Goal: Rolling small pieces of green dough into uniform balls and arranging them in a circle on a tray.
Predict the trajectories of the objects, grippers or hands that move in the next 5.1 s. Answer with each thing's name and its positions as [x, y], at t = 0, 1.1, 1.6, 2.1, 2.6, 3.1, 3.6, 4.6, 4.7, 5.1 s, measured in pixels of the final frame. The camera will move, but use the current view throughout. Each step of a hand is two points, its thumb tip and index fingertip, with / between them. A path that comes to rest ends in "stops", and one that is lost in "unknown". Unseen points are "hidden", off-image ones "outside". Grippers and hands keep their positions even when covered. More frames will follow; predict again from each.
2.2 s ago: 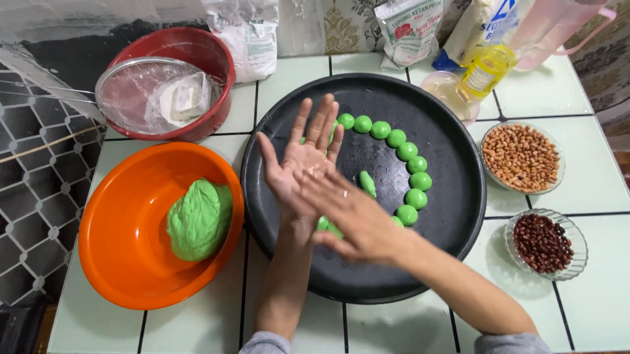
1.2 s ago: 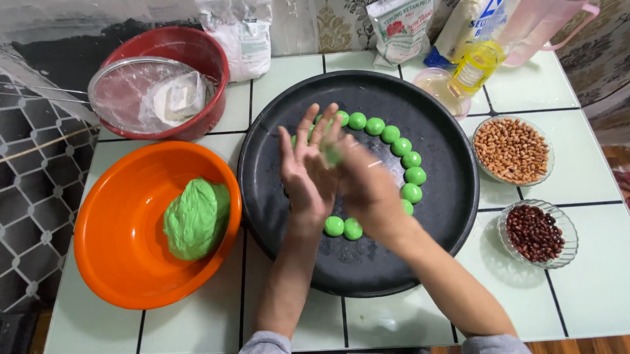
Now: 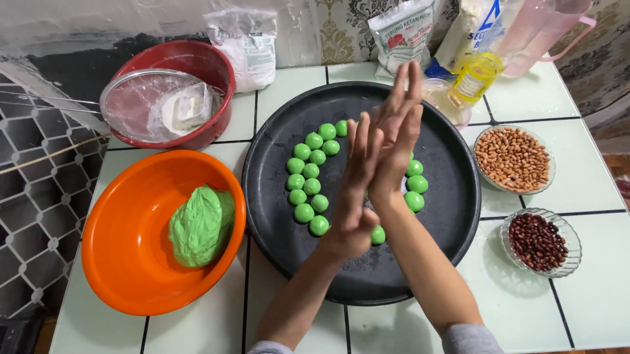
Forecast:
small piece of green dough: hidden [345, 207] [345, 205] [346, 202] [369, 184] [335, 156] [332, 214] [376, 207] [374, 203] [368, 216]
left hand: [361, 222]/[374, 129] [331, 161]/[344, 115] [334, 144]/[356, 116] [319, 177]/[352, 122] [355, 195]/[378, 131] [317, 146]/[334, 135] [256, 149]/[296, 105] [318, 170]/[381, 128] [323, 174]/[393, 132] [325, 177]/[382, 123]
right hand: [417, 111]/[417, 72] [373, 204]/[387, 131] [356, 200]/[360, 125] [367, 168]/[375, 102] [414, 110]/[420, 69] [342, 178]/[345, 148] [317, 219]/[310, 172] [434, 160]/[411, 112] [453, 155]/[423, 109] [418, 159]/[425, 112]

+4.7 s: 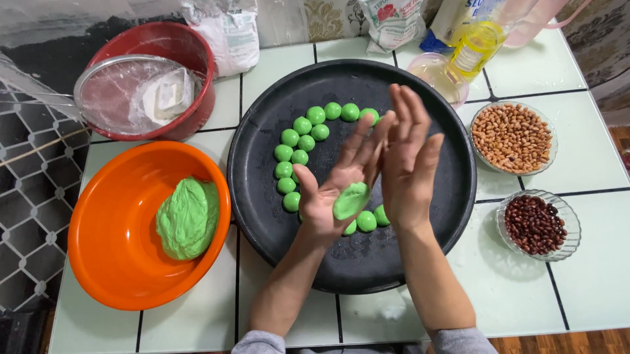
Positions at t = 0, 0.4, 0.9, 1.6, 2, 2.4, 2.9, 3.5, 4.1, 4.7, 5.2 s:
small piece of green dough: [350, 201] [344, 214] [347, 223] [347, 222] [342, 217] [337, 203] [300, 183] [334, 155] [324, 195] [312, 199] [313, 181]
left hand: [297, 170]/[373, 120] [297, 174]/[362, 110] [283, 175]/[356, 105] [309, 186]/[371, 128] [306, 174]/[364, 117] [273, 171]/[352, 117] [244, 147]/[280, 109] [257, 140]/[302, 113] [270, 140]/[347, 107] [267, 135]/[321, 100] [258, 140]/[308, 102]
right hand: [435, 146]/[405, 94] [398, 151]/[408, 97] [359, 158]/[389, 103] [387, 157]/[400, 102] [374, 157]/[391, 98] [384, 129]/[403, 79] [302, 211]/[303, 180] [347, 144]/[353, 121] [327, 110]/[345, 70] [334, 122]/[331, 86] [299, 111]/[312, 63]

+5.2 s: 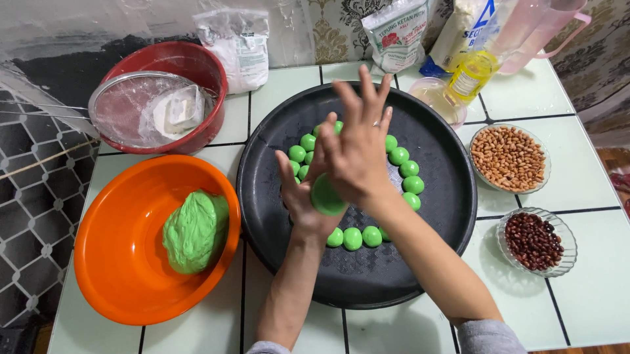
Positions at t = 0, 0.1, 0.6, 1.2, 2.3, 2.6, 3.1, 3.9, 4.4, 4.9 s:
small piece of green dough: [328, 195] [329, 208] [324, 207] [334, 202] [311, 200] [315, 199] [324, 197] [328, 201] stops
left hand: [276, 155]/[324, 120] [281, 158]/[320, 127] [276, 150]/[315, 128] [281, 152]/[334, 125] [264, 150]/[313, 125] [270, 149]/[319, 125] [285, 147]/[330, 126] [294, 152]/[335, 134] stops
right hand: [318, 129]/[331, 85] [301, 143]/[312, 97] [303, 137]/[307, 99] [352, 143]/[348, 114] [522, 166]/[504, 158] [523, 164]/[508, 159] [493, 152]/[485, 149] [340, 202]/[322, 203] [362, 195]/[326, 194] [336, 193]/[323, 201]

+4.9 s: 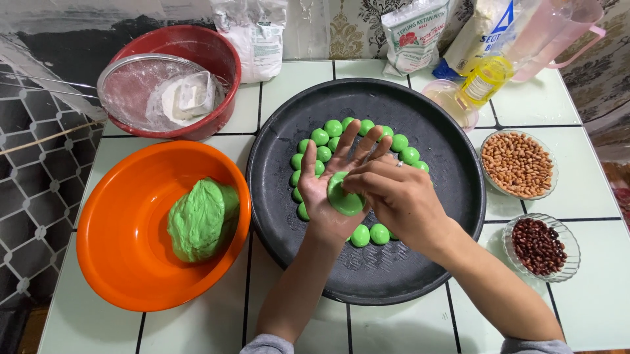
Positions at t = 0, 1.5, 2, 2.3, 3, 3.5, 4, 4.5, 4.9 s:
left hand: [312, 142]/[355, 124] [314, 143]/[360, 120] [316, 139]/[360, 124] [319, 137]/[359, 129] [307, 138]/[346, 135] [309, 150]/[348, 124] [290, 137]/[350, 125] [300, 132]/[355, 128] [295, 133]/[350, 127]
right hand: [360, 182]/[346, 190] [351, 195]/[349, 192] [353, 200]/[347, 168] [357, 190]/[348, 182] [364, 200]/[346, 203] [346, 212]/[345, 174] [346, 202]/[341, 195] [352, 200]/[341, 187] [359, 195]/[349, 198]

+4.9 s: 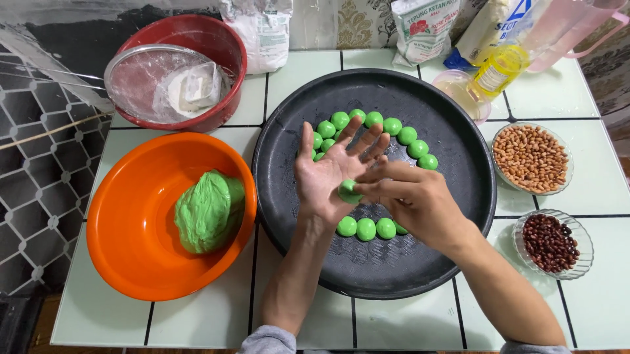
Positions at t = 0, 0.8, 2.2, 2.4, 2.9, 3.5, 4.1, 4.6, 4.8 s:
left hand: [301, 125]/[358, 119] [301, 132]/[349, 118] [327, 128]/[371, 126] [330, 127]/[376, 128] [324, 127]/[369, 125] [312, 131]/[359, 121] [298, 144]/[345, 122] [294, 136]/[329, 116] [294, 136]/[328, 116]
right hand: [366, 189]/[356, 192] [364, 192]/[350, 182] [367, 201]/[353, 192] [369, 199]/[354, 203] [371, 199]/[350, 201] [336, 221]/[329, 192] [335, 205]/[334, 192] [328, 232]/[317, 172] [336, 202]/[323, 184]

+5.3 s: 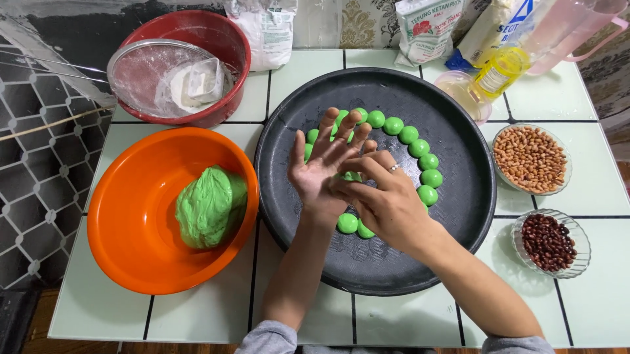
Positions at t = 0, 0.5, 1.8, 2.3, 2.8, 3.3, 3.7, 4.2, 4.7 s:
small piece of green dough: [349, 180] [340, 185] [333, 179] [330, 182] [337, 190] [334, 180] stops
left hand: [298, 132]/[335, 112] [292, 134]/[328, 110] [294, 132]/[323, 111] [282, 136]/[312, 110] [286, 136]/[321, 112] [285, 128]/[318, 109] [285, 130]/[318, 109] [293, 138]/[324, 114] [292, 139]/[322, 114]
right hand: [337, 191]/[331, 186] [360, 188]/[362, 192] [344, 191]/[334, 184] [346, 185]/[335, 175] [340, 185]/[332, 179] [345, 183]/[334, 159] [351, 172]/[343, 156] [349, 185]/[346, 162] [353, 182]/[337, 180]

